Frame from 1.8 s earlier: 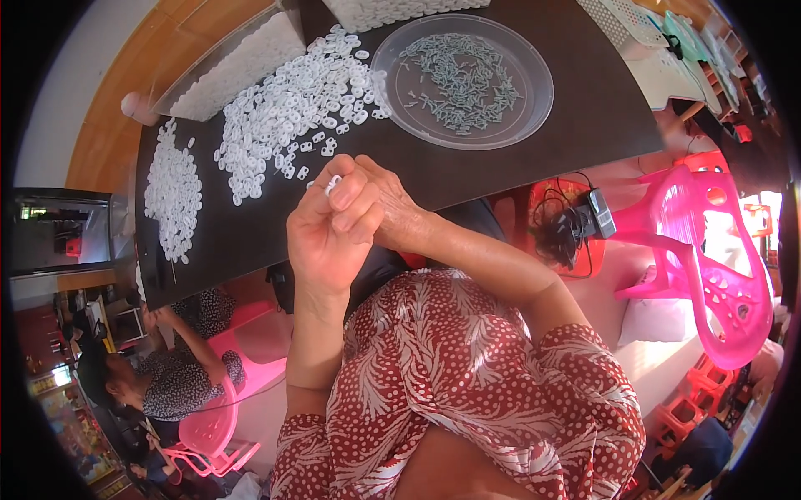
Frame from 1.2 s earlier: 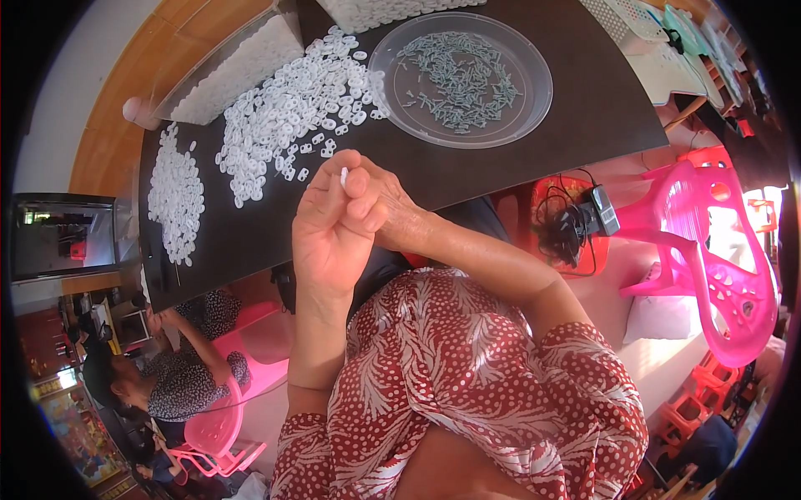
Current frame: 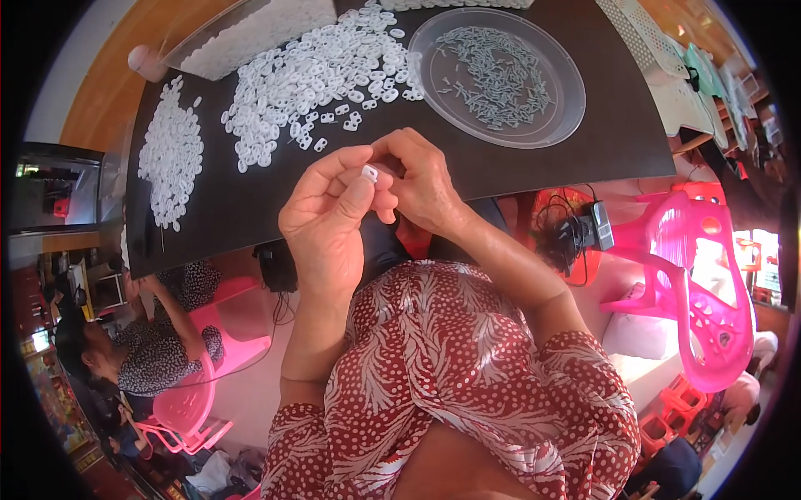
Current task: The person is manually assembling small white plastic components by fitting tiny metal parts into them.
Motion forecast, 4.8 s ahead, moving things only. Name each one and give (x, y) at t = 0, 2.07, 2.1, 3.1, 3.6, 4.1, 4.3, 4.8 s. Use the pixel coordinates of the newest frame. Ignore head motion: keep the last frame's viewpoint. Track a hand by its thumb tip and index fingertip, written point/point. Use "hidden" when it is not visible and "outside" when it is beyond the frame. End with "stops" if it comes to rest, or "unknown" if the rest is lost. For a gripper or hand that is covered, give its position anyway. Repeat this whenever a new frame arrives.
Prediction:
small white two-hole plastic insert: (369, 172) (324, 186) (324, 187) (315, 185) (313, 178) (313, 182) stops
tiny metal spring: hidden (339, 184) (338, 184) (329, 196) (327, 187) (324, 178) (322, 177) (336, 191)
left hand: (363, 174)/(365, 159) (323, 188)/(323, 179) (323, 188)/(323, 179) (315, 187)/(313, 180) stops
right hand: (380, 168)/(378, 159) (344, 188)/(346, 173) (344, 188)/(346, 174) (339, 193)/(332, 178) (339, 187)/(325, 179) (337, 173)/(331, 165) (338, 178)/(329, 169) (351, 185)/(342, 162)

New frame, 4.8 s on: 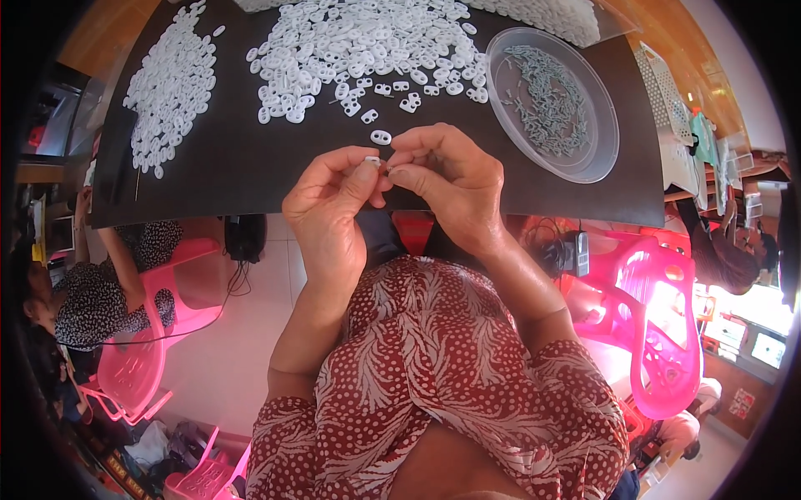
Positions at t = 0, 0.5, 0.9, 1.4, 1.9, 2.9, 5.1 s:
right hand: (402, 169)/(400, 143) (400, 171)/(399, 147) (394, 174)/(397, 151) (388, 173)/(392, 148) (388, 165)/(387, 153) (383, 166)/(388, 163) (377, 172)/(380, 167)

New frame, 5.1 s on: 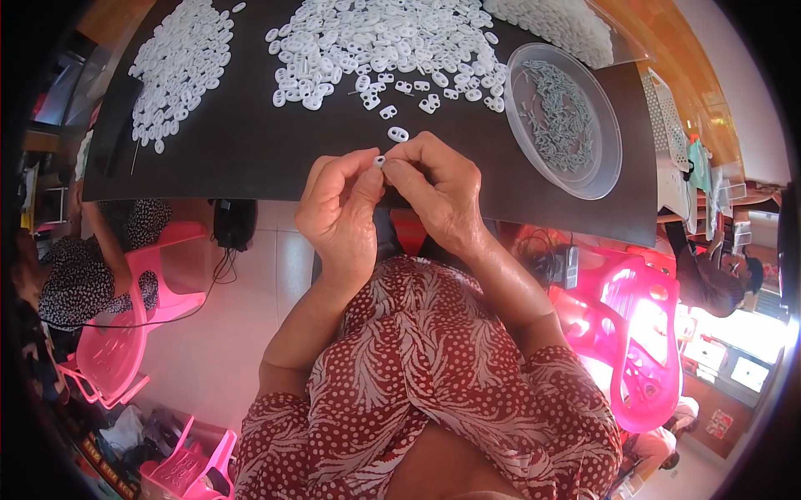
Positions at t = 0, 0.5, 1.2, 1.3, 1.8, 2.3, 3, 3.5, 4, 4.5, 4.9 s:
left hand: (378, 167)/(375, 154) (364, 160)/(360, 144) (357, 153)/(368, 154) (356, 153)/(369, 156) (365, 159)/(373, 158) (375, 165)/(381, 165) (374, 166)/(378, 171) (371, 163)/(377, 163) (357, 161)/(365, 159) (361, 158)/(370, 158) (375, 159)/(381, 153)
right hand: (392, 168)/(396, 163) (404, 158)/(396, 147) (392, 171)/(393, 165) (392, 169)/(391, 165) (390, 163)/(389, 162) (395, 160)/(392, 149) (386, 170)/(391, 166) (398, 159)/(395, 152) (428, 139)/(428, 127) (403, 143)/(411, 136) (411, 137)/(406, 130)

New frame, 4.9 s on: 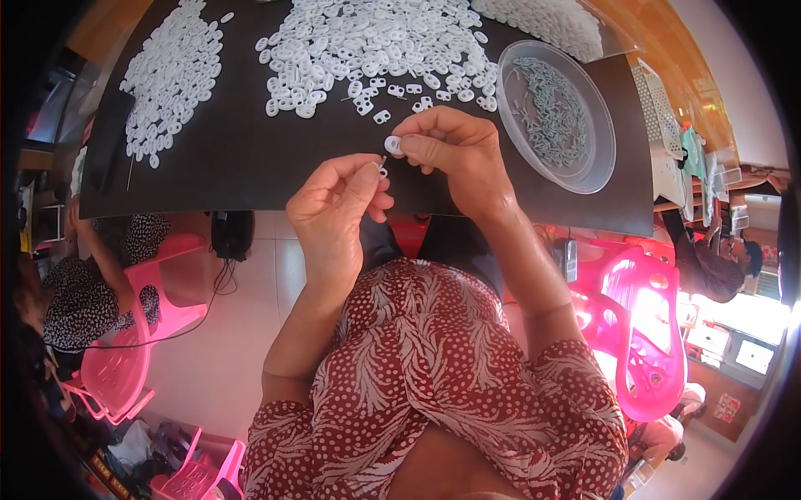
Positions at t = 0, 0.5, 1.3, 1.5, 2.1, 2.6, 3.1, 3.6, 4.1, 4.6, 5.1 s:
small white two-hole plastic insert: (382, 171) (383, 173) (378, 175) (376, 173) (372, 172) (375, 173) (373, 175) (376, 177) (372, 182) (372, 184) (373, 189)
white oval two-hole plastic shell: (394, 146) (386, 150) (378, 155) (376, 157) (368, 161) (370, 164) (369, 163) (372, 164) (370, 171) stops
left hand: (370, 166)/(376, 159) (374, 166)/(375, 160) (367, 167)/(369, 164) (365, 167)/(367, 162) (362, 168)/(358, 148) (366, 171)/(364, 148) (355, 167)/(362, 151) (360, 172)/(365, 150) (354, 177)/(358, 155) (350, 181)/(359, 161) (349, 186)/(358, 163)
right hand: (405, 142)/(399, 135) (397, 144)/(393, 138) (390, 150)/(386, 143) (391, 152)/(385, 147) (385, 158)/(380, 153) (387, 159)/(381, 156) (375, 189)/(375, 159) (380, 187)/(379, 160) (382, 184)/(379, 161) (377, 191)/(377, 163) (375, 201)/(379, 167)

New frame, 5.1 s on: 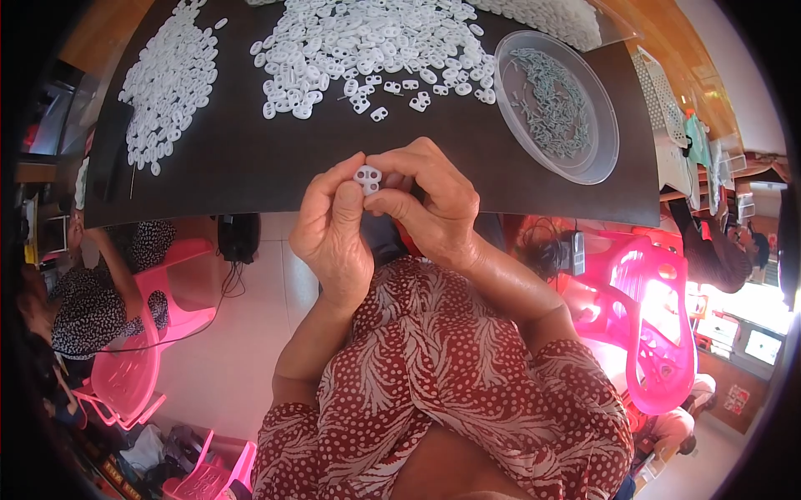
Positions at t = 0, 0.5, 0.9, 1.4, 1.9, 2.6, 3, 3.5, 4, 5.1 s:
left hand: (346, 185)/(355, 161) (350, 188)/(358, 163) (350, 188)/(356, 163) (343, 185)/(350, 162) (349, 187)/(357, 165) (356, 186)/(362, 163) (348, 185)/(353, 161) (349, 189)/(356, 166) (352, 190)/(357, 168) (353, 192)/(362, 176)
right hand: (374, 199)/(376, 165) (385, 188)/(376, 167) (384, 188)/(375, 171) (372, 202)/(374, 167) (375, 201)/(378, 168) (387, 185)/(382, 172) (377, 195)/(379, 172) stops

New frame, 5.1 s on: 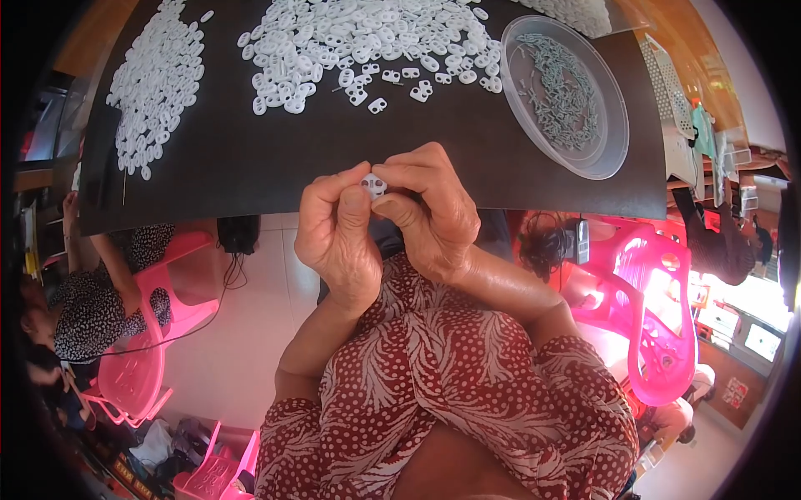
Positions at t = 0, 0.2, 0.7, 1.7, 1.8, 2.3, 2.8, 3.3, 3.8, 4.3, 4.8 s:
small white two-hole plastic insert: (377, 191) (378, 190) (374, 196) (522, 97) (575, 30) hidden hidden hidden hidden hidden hidden
white oval two-hole plastic shell: (373, 182) (375, 183) (372, 191) (523, 93) (576, 26) hidden hidden hidden hidden hidden hidden
small white two-hole plastic insert: (377, 105) (377, 105) (377, 105) (377, 105) (377, 105) (377, 105) (370, 113) (362, 121) (355, 129) (377, 140) (386, 147)
left hand: (351, 193)/(360, 175) (353, 193)/(362, 175) (355, 197)/(361, 176) (376, 166)/(378, 141) (357, 157)/(356, 133) (322, 112)/(325, 98) (365, 108)/(370, 102) (377, 119)/(377, 115) (357, 137)/(351, 128) (378, 142)/(379, 134) (385, 148)/(388, 142)
right hand: (375, 199)/(386, 171) (376, 201)/(386, 171) (371, 202)/(379, 177) (529, 105)/(538, 89) (584, 44)/(591, 30) outside (431, 78)/(427, 71) (407, 90)/(410, 85) (398, 88)/(401, 84) (408, 142)/(404, 129) (412, 152)/(411, 146)

